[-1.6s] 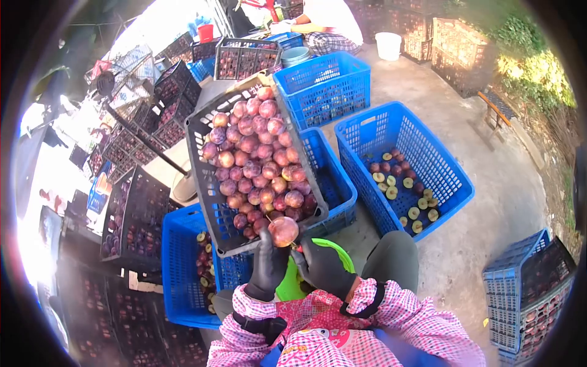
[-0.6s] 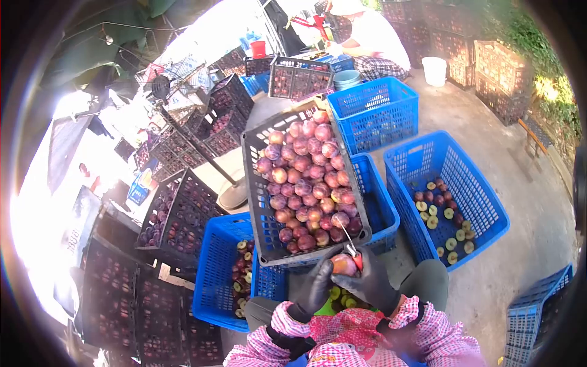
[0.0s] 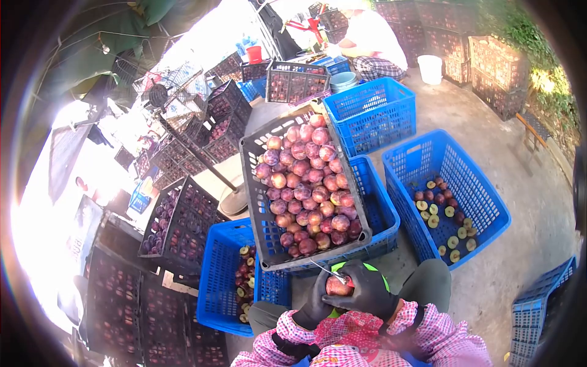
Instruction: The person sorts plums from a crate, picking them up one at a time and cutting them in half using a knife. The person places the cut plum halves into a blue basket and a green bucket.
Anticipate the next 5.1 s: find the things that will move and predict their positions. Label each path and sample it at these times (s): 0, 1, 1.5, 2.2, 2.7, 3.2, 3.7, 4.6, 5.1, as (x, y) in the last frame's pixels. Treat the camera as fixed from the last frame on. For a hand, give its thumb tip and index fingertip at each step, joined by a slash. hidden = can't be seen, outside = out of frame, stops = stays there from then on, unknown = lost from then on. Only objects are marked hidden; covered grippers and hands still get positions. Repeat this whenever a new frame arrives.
red-handled curved knife: (337, 276) (460, 236) (445, 236) (443, 233) (447, 215) (342, 285) (331, 320) (369, 271) (333, 294)
red-yellow plum: hidden hidden (312, 236) hidden hidden (338, 287) (337, 307) (338, 296) (331, 326)
left hand: (341, 288)/(336, 266) (316, 233)/(304, 227) (321, 234)/(304, 227) (321, 233)/(306, 230) (312, 233)/(309, 231) (320, 276)/(349, 277) (321, 296)/(340, 301) (312, 292)/(339, 287) (322, 306)/(343, 306)
right hand: (328, 301)/(339, 272) (460, 248)/(465, 242) (449, 246)/(452, 237) (451, 241)/(452, 237) (444, 230)/(450, 226) (333, 301)/(340, 275) (325, 323)/(336, 308) (359, 278)/(345, 278) (330, 314)/(328, 303)

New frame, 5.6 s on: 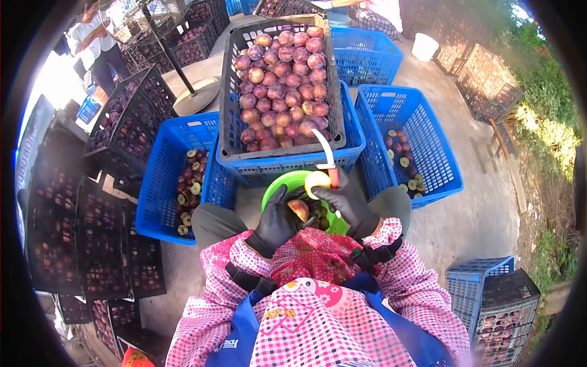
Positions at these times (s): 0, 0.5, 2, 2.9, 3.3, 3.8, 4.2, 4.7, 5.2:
red-handled curved knife: (330, 163) (376, 147) (382, 118) (312, 153) (323, 161) (306, 177) (304, 183) (318, 189) (293, 190)
red-yellow plum: (308, 197) (364, 159) hidden hidden hidden hidden hidden hidden hidden
red-yellow plum: hidden hidden (282, 112) (288, 159) (301, 180) (292, 189) (292, 188) (287, 177) (277, 175)
left hand: (286, 188)/(309, 184) (274, 190)/(287, 192) (278, 115)/(276, 104) (269, 147)/(296, 152) (305, 190)/(298, 160) (273, 176)/(297, 175) (286, 181)/(302, 175) (282, 178)/(294, 169) (279, 183)/(280, 164)
right hand: (314, 192)/(316, 173) (360, 166)/(367, 150) (375, 128)/(381, 123) (315, 167)/(318, 164) (322, 176)/(319, 174) (312, 190)/(313, 188) (309, 196)/(315, 192) (330, 194)/(315, 212) (296, 206)/(299, 194)

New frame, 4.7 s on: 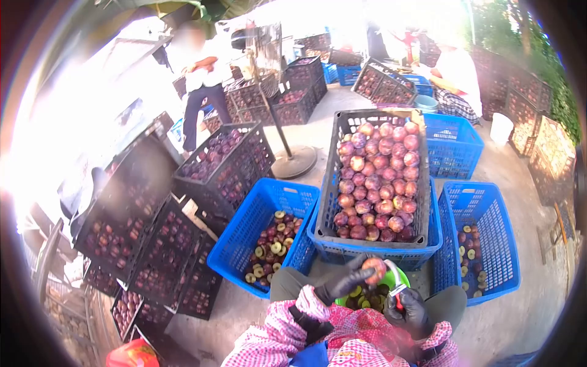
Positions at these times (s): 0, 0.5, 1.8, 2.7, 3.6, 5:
red-handled curved knife: (397, 286) (376, 282) (377, 278) (396, 263) (407, 252) (474, 233)
red-yellow plum: (373, 270) (366, 266) (375, 268) (376, 273) (384, 285) (456, 253)
left hand: (370, 271)/(380, 263) (366, 273)/(370, 256) (366, 262)/(382, 260) (369, 268)/(381, 262) (371, 279)/(387, 277) (317, 240)/(318, 238)
right hand: (405, 292)/(389, 304) (375, 295)/(379, 285) (374, 288)/(378, 281) (381, 285)/(397, 268) (398, 269)/(392, 264) (447, 250)/(456, 241)

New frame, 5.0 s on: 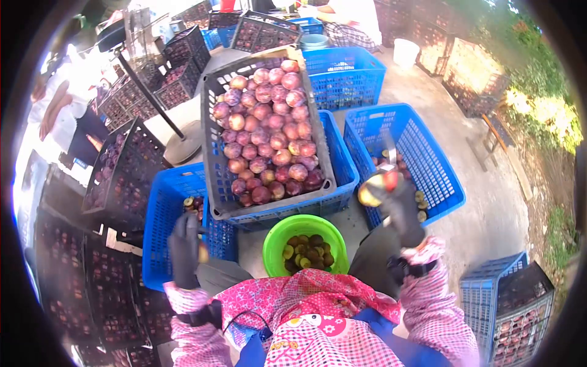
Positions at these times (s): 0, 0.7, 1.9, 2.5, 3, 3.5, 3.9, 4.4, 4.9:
red-handled curved knife: (390, 163) (441, 160) (291, 225) (291, 235) (291, 238) (293, 243) (295, 244) (304, 226) (299, 248)
red-yellow plum: (372, 192) (416, 183) hidden hidden hidden hidden hidden hidden hidden
purple plum: hidden hidden (282, 227) (278, 225) (282, 232) (280, 233) (281, 234) (298, 246) (301, 264)
left hand: (208, 227)/(211, 222) (299, 173)/(296, 158) (260, 225)/(286, 218) (266, 228)/(278, 212) (267, 232)/(286, 217) (272, 238)/(283, 220) (285, 244)/(274, 218) (280, 242)/(293, 233) (302, 263)/(313, 255)
right hand: (359, 192)/(369, 178) (430, 161)/(437, 163) (292, 237)/(301, 232) (292, 251)/(300, 244) (291, 250)/(298, 244) (292, 255)/(297, 246) (293, 257)/(297, 248) (286, 256)/(301, 231) (290, 259)/(290, 243)

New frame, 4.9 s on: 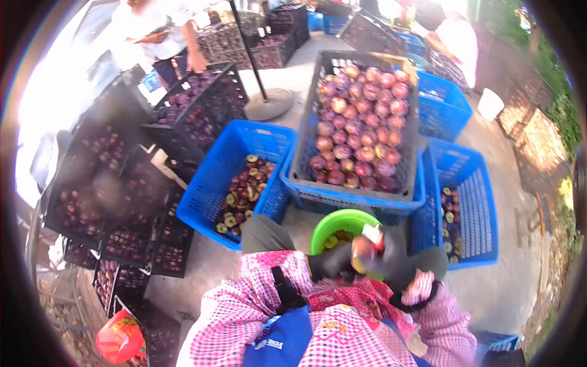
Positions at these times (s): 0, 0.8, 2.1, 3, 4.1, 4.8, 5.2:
red-handled curved knife: (372, 235) (382, 209) (417, 195) (370, 223) (371, 221) (367, 228) (366, 225)
purple plum: (363, 251) (349, 229) hidden hidden hidden hidden hidden
red plum: hidden hidden (360, 160) (362, 218) (357, 205) (364, 212) (366, 210)
left hand: (362, 252)/(372, 249) (339, 216)/(360, 214) (358, 160)/(362, 158) (345, 203)/(369, 209) (348, 203)/(357, 192) (350, 201)/(370, 203) (366, 214)/(368, 202)
right hand: (363, 242)/(364, 228) (362, 223)/(371, 213) (414, 208)/(412, 202) (366, 236)/(371, 232) (370, 235)/(375, 232) (363, 234)/(369, 229) (364, 235)/(370, 231)

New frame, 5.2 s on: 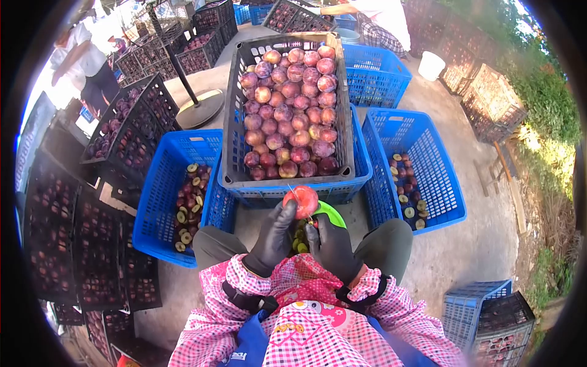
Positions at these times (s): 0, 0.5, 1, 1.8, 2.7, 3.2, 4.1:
red-handled curved knife: (307, 217) (306, 218) (324, 201) (336, 191) (336, 194) (362, 176) (321, 205)
red plum: (301, 202) (298, 207) (313, 223) (313, 221) (319, 221) hidden hidden
left hand: (299, 207)/(302, 192) (303, 217)/(288, 193) (298, 217)/(308, 209) (289, 205)/(318, 203) (297, 222)/(299, 212) (308, 159)/(293, 151) (292, 200)/(318, 197)
right hand: (307, 228)/(313, 222) (303, 232)/(306, 230) (301, 225)/(321, 208) (330, 206)/(317, 202) (328, 206)/(332, 202) (353, 185)/(350, 184) (322, 217)/(330, 216)

